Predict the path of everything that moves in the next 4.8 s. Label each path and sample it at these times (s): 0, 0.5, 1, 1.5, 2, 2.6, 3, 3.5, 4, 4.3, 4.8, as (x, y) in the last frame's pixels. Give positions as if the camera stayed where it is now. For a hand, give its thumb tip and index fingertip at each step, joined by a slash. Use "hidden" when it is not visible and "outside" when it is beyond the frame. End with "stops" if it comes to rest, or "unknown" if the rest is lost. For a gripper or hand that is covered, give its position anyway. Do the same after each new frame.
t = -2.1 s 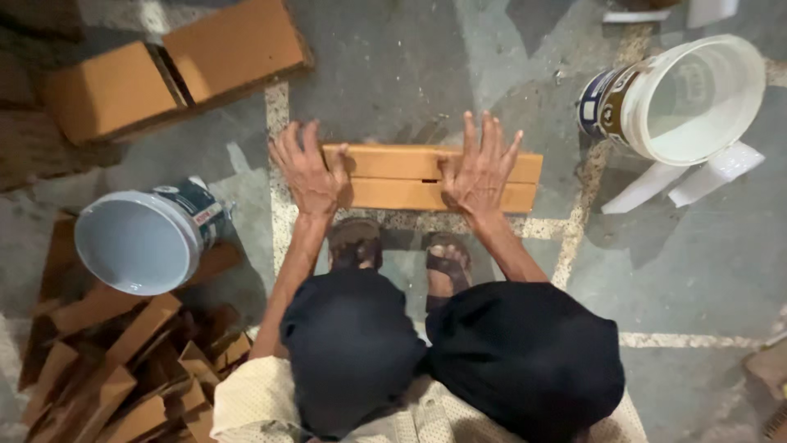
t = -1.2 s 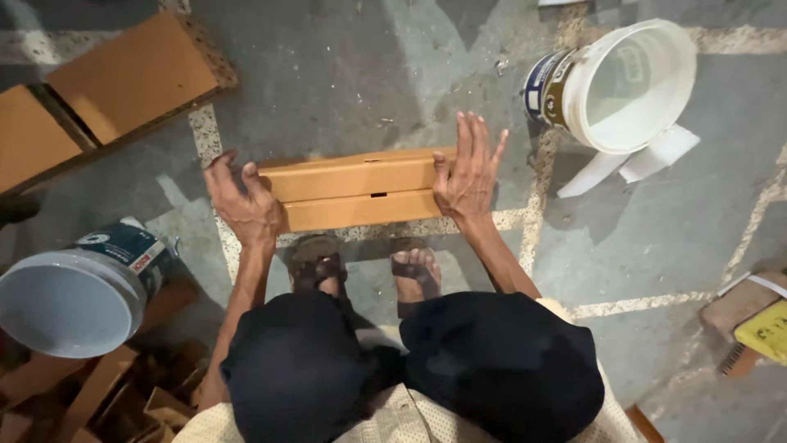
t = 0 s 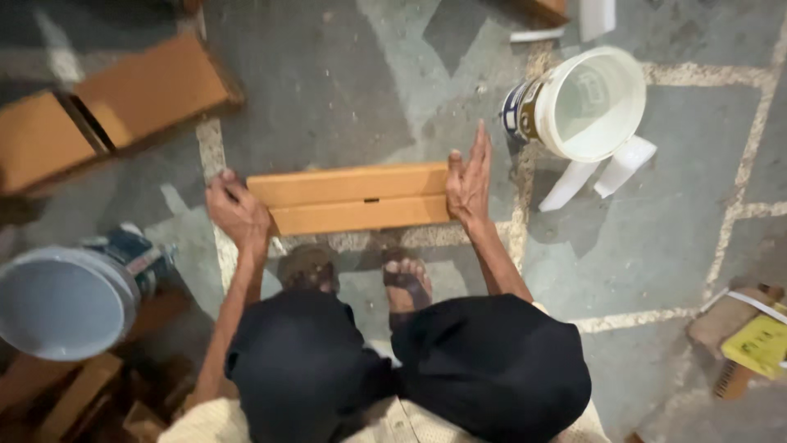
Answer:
left hand: (230, 172)/(233, 174) (226, 165)/(241, 172) (211, 173)/(240, 177) stops
right hand: (455, 146)/(487, 114) (465, 144)/(486, 113) (490, 140)/(490, 114) stops

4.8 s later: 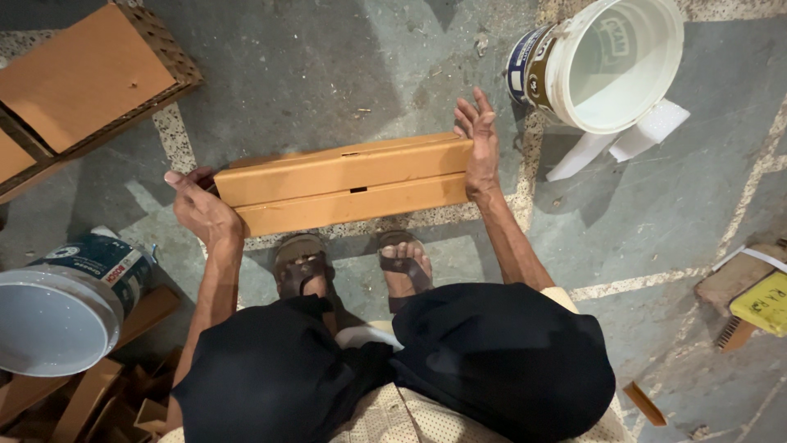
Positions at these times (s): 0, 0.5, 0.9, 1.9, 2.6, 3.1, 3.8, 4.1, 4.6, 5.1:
long brown cardboard block with a notch: (347, 185) (347, 182) (348, 185) (348, 187) (353, 180) (350, 186) (368, 181) (357, 190) stops
left hand: (168, 177)/(214, 174) (167, 174)/(214, 172) (169, 175)/(216, 173) (337, 174)/(308, 139) (250, 161)/(218, 139) (192, 174)/(194, 166) (205, 181)/(202, 172) (191, 181)/(186, 174) (325, 216)/(313, 156) (320, 235)/(280, 165)
right hand: (491, 117)/(477, 88) (494, 115)/(478, 86) (496, 114)/(478, 88) (368, 159)/(390, 114) (402, 151)/(424, 103) (448, 138)/(470, 102) (502, 124)/(492, 115) (472, 140)/(488, 111) (380, 209)/(394, 145) (405, 222)/(413, 150)

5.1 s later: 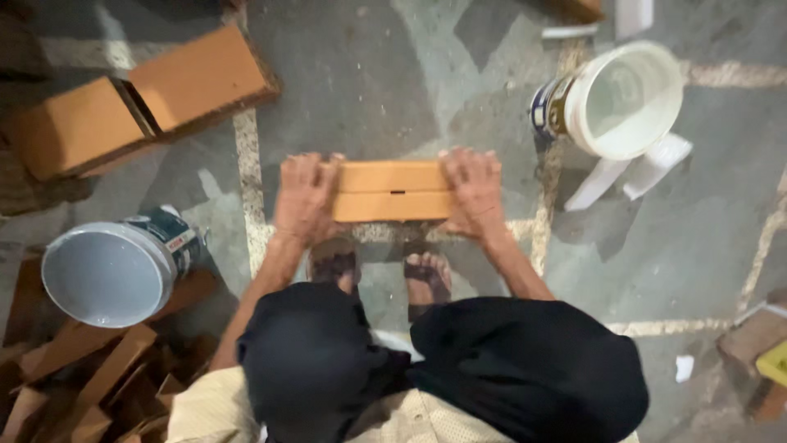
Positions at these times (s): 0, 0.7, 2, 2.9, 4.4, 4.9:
long brown cardboard block with a notch: (393, 190) (393, 193) (396, 190) (394, 194) (409, 115) (403, 112)
left hand: (357, 225)/(334, 158) (338, 220)/(317, 160) (317, 211)/(312, 157) (381, 211)/(372, 158) (364, 150)/(356, 79) (379, 146)/(387, 75)
right hand: (433, 222)/(448, 155) (449, 221)/(471, 158) (483, 214)/(475, 154) (418, 226)/(434, 159) (444, 156)/(457, 85) (396, 158)/(414, 75)

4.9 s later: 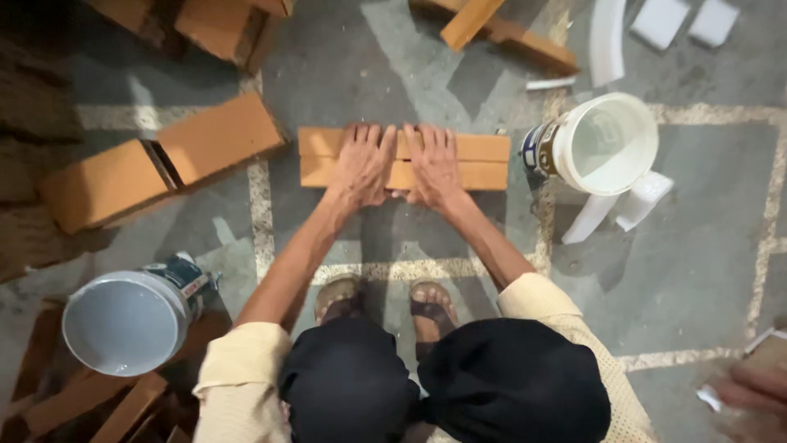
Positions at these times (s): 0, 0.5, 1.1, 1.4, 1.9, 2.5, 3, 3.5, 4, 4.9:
left hand: (382, 190)/(388, 127) (387, 193)/(393, 119) (349, 201)/(350, 132) (332, 195)/(336, 127) (339, 197)/(334, 128) (339, 191)/(336, 120) (335, 193)/(336, 126) (355, 195)/(344, 129) (397, 190)/(398, 126) (364, 198)/(366, 131)
right hand: (398, 200)/(412, 127) (423, 195)/(420, 120) (459, 200)/(461, 136) (477, 194)/(482, 129) (482, 195)/(483, 132) (488, 191)/(490, 124) (481, 201)/(486, 135) (417, 198)/(439, 133) (407, 195)/(413, 128) (447, 205)/(446, 135)

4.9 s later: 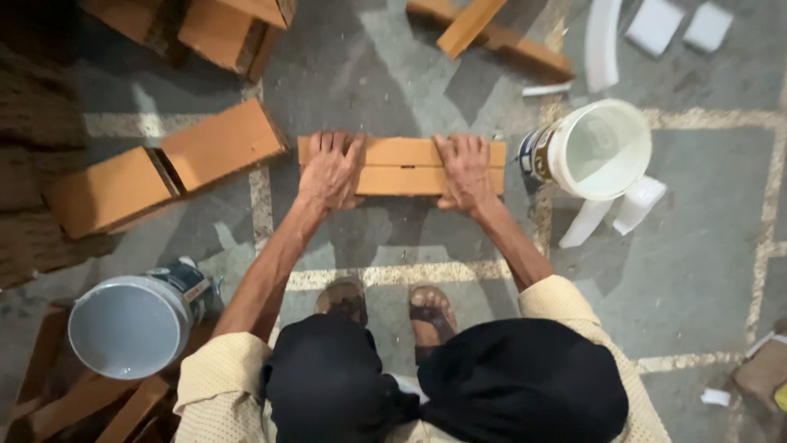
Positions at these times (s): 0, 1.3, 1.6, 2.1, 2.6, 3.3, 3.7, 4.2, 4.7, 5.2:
left hand: (358, 203)/(358, 136) (330, 200)/(333, 134) (343, 206)/(336, 130) (349, 205)/(344, 138) (379, 199)/(377, 133) (352, 201)/(348, 134) (332, 198)/(328, 133) (332, 196)/(327, 130) (332, 204)/(328, 138) (350, 221)/(325, 171)
right hand: (440, 208)/(436, 139) (464, 195)/(475, 134) (455, 205)/(477, 131) (452, 207)/(460, 140) (411, 202)/(417, 134) (449, 199)/(457, 134) (467, 203)/(476, 138) (469, 199)/(480, 130) (478, 201)/(477, 142) (456, 218)/(479, 182)

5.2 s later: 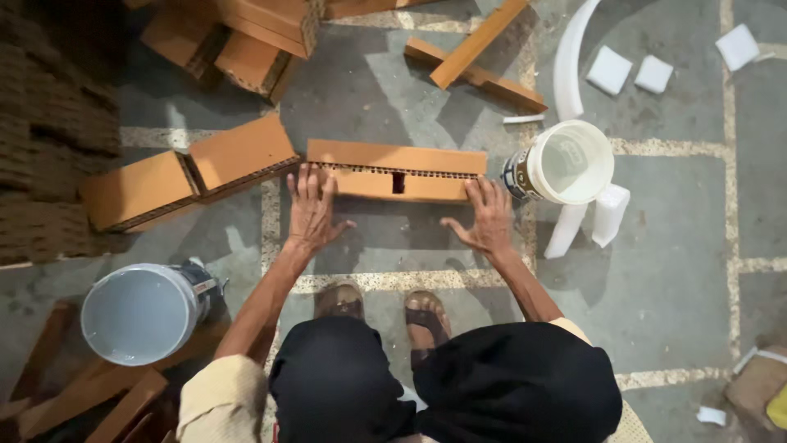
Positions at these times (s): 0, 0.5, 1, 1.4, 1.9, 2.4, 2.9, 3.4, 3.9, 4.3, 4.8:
long brown cardboard block with a notch: (397, 171) (398, 166) (398, 169) (396, 170) (394, 167) (392, 169) (390, 167) (417, 181) stops
left hand: (352, 224)/(332, 175) (389, 140)/(375, 129) (399, 141)/(388, 133) (424, 146)/(403, 137) (396, 139)/(376, 122) (388, 144)/(373, 128) (324, 147)/(319, 129) (334, 154)/(334, 151) (329, 144)/(329, 150) (335, 153)/(338, 162) (324, 149)/(339, 166)
right hand: (448, 220)/(468, 186) (403, 134)/(415, 122) (413, 140)/(423, 126) (440, 141)/(448, 134) (444, 140)/(448, 138) (417, 143)/(426, 124) (344, 143)/(352, 115) (371, 154)/(376, 135) (371, 151)/(376, 129) (384, 159)/(390, 136) (348, 160)/(357, 125)

